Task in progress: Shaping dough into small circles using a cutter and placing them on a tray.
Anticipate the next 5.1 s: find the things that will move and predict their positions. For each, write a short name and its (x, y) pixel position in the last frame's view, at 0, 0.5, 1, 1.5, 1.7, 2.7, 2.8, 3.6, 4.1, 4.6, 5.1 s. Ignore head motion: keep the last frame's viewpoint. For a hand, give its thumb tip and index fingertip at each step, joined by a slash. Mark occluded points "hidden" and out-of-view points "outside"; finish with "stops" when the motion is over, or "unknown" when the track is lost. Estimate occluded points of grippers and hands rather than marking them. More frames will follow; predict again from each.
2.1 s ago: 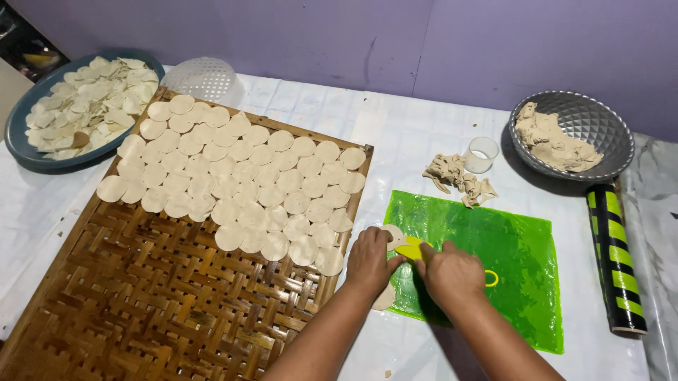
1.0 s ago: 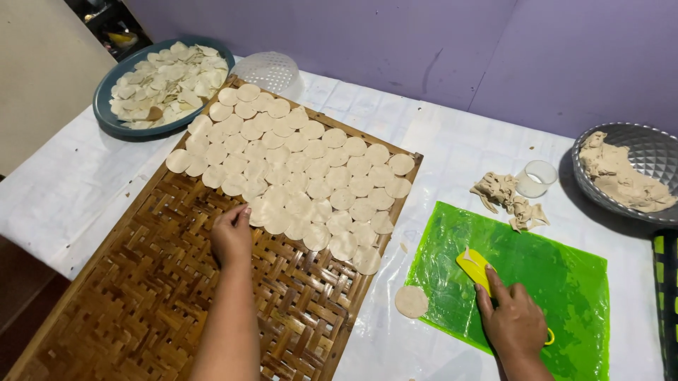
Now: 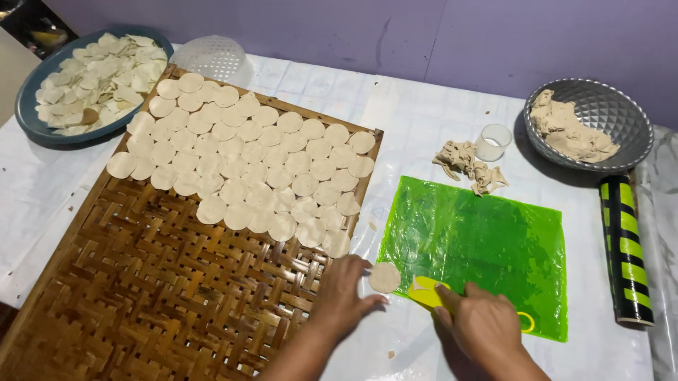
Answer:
yellow plastic spatula: (447, 301) (442, 282) (455, 284) (451, 281) (453, 282) (510, 271) (511, 271) (581, 251) (604, 261) stops
dough circle: (385, 277) (369, 263) (230, 224) (190, 207) (186, 207) (188, 210) stops
batch of dough scraps: (468, 166) (468, 166) (468, 166) (468, 166) (468, 166) (468, 166) (468, 166) (468, 166) (458, 155) (456, 229) (499, 249)
left hand: (382, 298)/(364, 263) (368, 265)/(365, 263) (220, 218)/(224, 215) (176, 204)/(174, 202) (171, 206)/(168, 202) (178, 209)/(154, 202) (179, 209)/(156, 202) (242, 208)/(232, 201) (411, 299)/(408, 287) (431, 248)/(428, 224) (505, 255)/(502, 231)
right hand: (441, 313)/(441, 284) (433, 290)/(438, 267) (451, 290)/(456, 266) (450, 290)/(455, 267) (452, 293)/(457, 269) (503, 281)/(514, 258) (504, 281)/(516, 260) (547, 245)/(563, 227) (440, 161)/(465, 145) (466, 242)/(480, 216) (522, 262)/(526, 247)

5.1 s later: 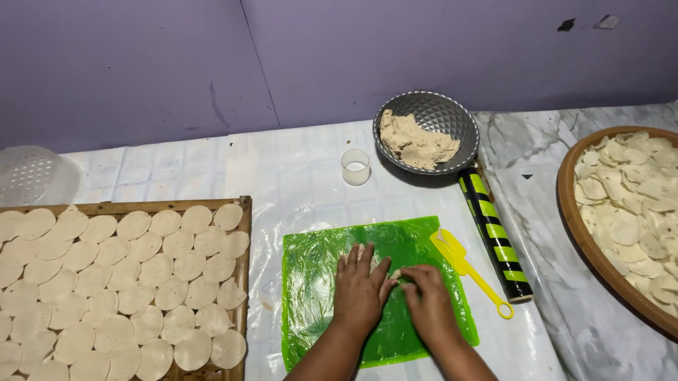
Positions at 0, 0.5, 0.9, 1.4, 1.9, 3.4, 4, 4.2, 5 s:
green and black striped rolling pin: (494, 233) (493, 224) (376, 278) (369, 278) (367, 291) (365, 283) (360, 301) (356, 299) (355, 263)
batch of dough scraps: (391, 276) (383, 273) (361, 305) stops
left hand: (395, 283)/(386, 258) (382, 270)/(372, 240) (334, 247)/(315, 214) (335, 260)/(321, 234) (331, 277)/(318, 254) (342, 277)/(316, 251) (324, 320)/(324, 288) (332, 315)/(323, 274) (316, 238)/(297, 211)
right hand: (412, 282)/(411, 266) (497, 266)/(520, 252) (422, 303)/(411, 265) (391, 262)/(401, 234) (390, 276)/(402, 244) (367, 258)/(365, 240) (389, 323)/(392, 282) (377, 308)/(394, 264) (366, 219)/(373, 192)

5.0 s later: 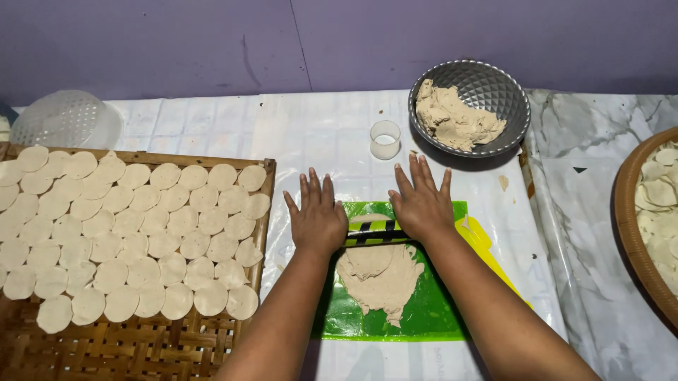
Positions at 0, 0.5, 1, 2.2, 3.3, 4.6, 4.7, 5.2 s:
green and black striped rolling pin: (375, 232) (372, 265) (373, 263) (376, 298) (383, 334) (375, 316) (374, 308) (373, 237)
left hand: (338, 202)/(321, 173) (340, 264)/(331, 238) (342, 253)/(334, 228) (339, 278)/(329, 248) (332, 350)/(333, 315) (337, 329)/(324, 293) (341, 325)/(327, 289) (338, 198)/(327, 175)
right hand: (392, 189)/(403, 161) (397, 257)/(409, 227) (389, 251)/(410, 214) (402, 271)/(412, 242) (435, 352)/(432, 314) (412, 336)/(422, 299) (407, 325)/(422, 287) (393, 198)/(406, 169)

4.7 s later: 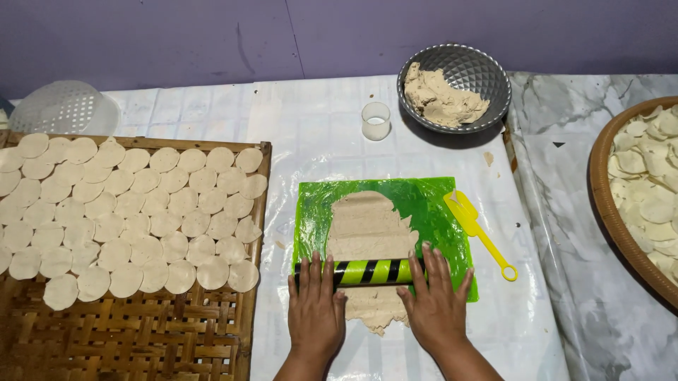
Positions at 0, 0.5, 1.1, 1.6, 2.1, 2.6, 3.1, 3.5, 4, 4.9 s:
green and black striped rolling pin: (370, 272) (366, 210) (362, 242) (362, 211) (362, 188) (359, 177) (361, 212) (362, 181) (357, 174) (369, 269)
left hand: (339, 288)/(326, 256) (334, 175)/(323, 156) (334, 245)/(322, 217) (332, 193)/(321, 169) (329, 141)/(312, 122) (309, 149)/(308, 128) (331, 209)/(325, 189) (329, 148)/(315, 132) (305, 142)/(298, 124) (336, 255)/(329, 228)
right hand: (401, 287)/(413, 252) (384, 174)/(395, 148) (385, 253)/(396, 220) (380, 193)/(394, 167) (384, 138)/(393, 141) (386, 200)/(382, 174) (380, 213)/(393, 183) (378, 143)/(387, 128) (390, 199)/(390, 173) (391, 255)/(398, 225)

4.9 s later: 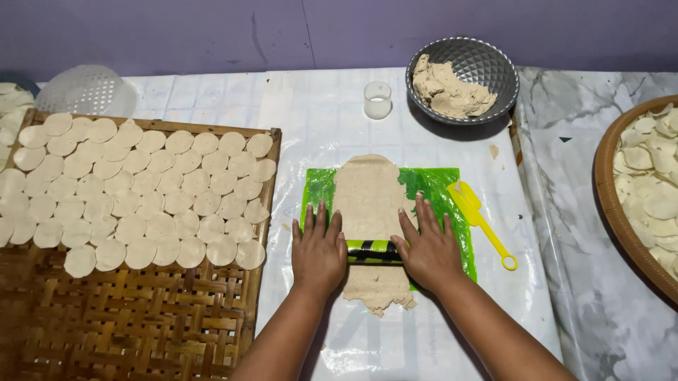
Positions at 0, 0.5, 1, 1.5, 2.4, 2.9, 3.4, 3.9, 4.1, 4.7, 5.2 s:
yellow plastic spatula: (481, 222) (481, 222) (481, 222) (467, 212) (391, 289) (468, 294) (476, 274) (385, 174) (362, 162) (456, 213) (473, 281)
green and black striped rolling pin: (372, 251) (368, 288) (480, 196) (501, 199) stops
ragged dough trimming: hidden hidden hidden hidden (378, 306) (396, 305) (333, 247) stops
rounded dough trimming: hidden hidden hidden hidden hidden hidden hidden hidden hidden (379, 162) (323, 193)
left hand: (340, 236)/(334, 211) (336, 316)/(330, 281) (367, 322)/(361, 287) (374, 327)/(376, 303) (377, 327)/(375, 304) (385, 310)/(383, 298) (320, 241)/(334, 233) (325, 250)/(326, 217) (317, 220)/(315, 190) (370, 164)/(372, 148) (326, 196)/(314, 183)
right hand: (393, 239)/(401, 210) (411, 301)/(405, 268) (489, 251)/(514, 222) (470, 230)/(473, 209) (395, 298)/(393, 289) (471, 302)/(471, 296) (481, 281)/(482, 272) (386, 183)/(390, 179) (366, 167)/(370, 164) (456, 220)/(462, 200) (496, 257)/(506, 243)

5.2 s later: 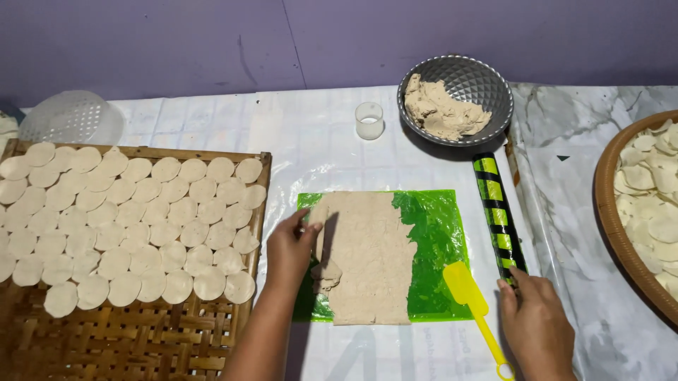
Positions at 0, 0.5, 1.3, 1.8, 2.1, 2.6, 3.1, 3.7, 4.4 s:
green and black striped rolling pin: (499, 220) (495, 222) (356, 280) (340, 284) (331, 271) (332, 248) (331, 271) (328, 306) (339, 259)
left hand: (320, 224)/(308, 210) (342, 250)/(324, 224) (284, 258)/(280, 229) (306, 275)/(300, 248) (306, 246)/(300, 221) (297, 201)/(279, 179) (296, 230)/(276, 207) (302, 303)/(287, 267) (308, 249)/(300, 222)
right hand: (499, 286)/(510, 271) (493, 269)/(523, 248) (412, 308)/(400, 265) (353, 294)/(381, 260) (349, 259)/(371, 231) (345, 211)/(361, 183) (352, 239)/(360, 216) (353, 299)/(360, 264) (359, 263)/(382, 232)

